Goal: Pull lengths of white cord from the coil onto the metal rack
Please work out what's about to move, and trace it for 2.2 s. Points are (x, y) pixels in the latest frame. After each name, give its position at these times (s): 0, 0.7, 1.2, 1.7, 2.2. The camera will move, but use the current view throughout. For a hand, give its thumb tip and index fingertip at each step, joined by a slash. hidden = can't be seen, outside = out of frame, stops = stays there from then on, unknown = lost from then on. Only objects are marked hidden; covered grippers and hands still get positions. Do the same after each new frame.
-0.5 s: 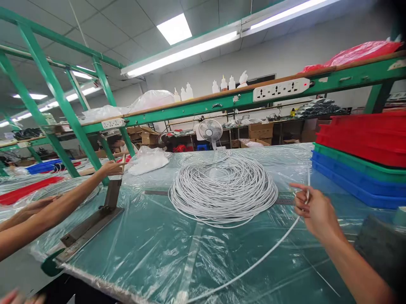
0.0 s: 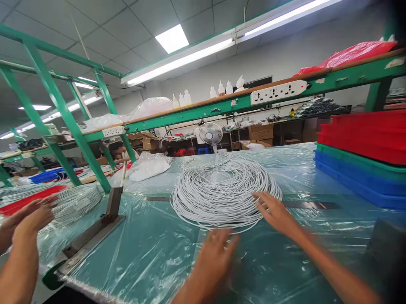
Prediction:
white cord length: hidden (86, 249) (86, 249) (263, 262) (320, 277)
left hand: (228, 245)/(234, 228) outside/(159, 285) outside (371, 266)/(392, 278) outside
right hand: (258, 198)/(251, 193) (250, 238)/(243, 239) (250, 236)/(245, 238) unknown

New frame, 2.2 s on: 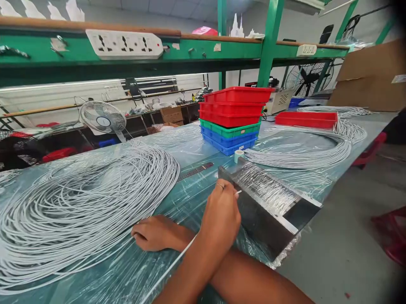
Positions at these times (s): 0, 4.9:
white cord length: (174, 263) outside
right hand: (137, 237)/(137, 241) (181, 169)/(177, 174)

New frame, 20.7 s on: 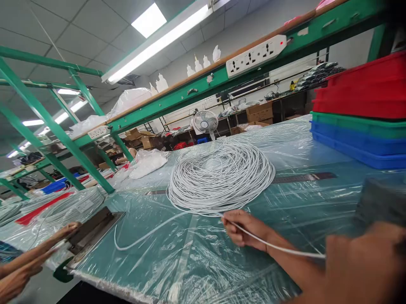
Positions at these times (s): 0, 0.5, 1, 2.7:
white cord length: (190, 212) (248, 244) hidden hidden

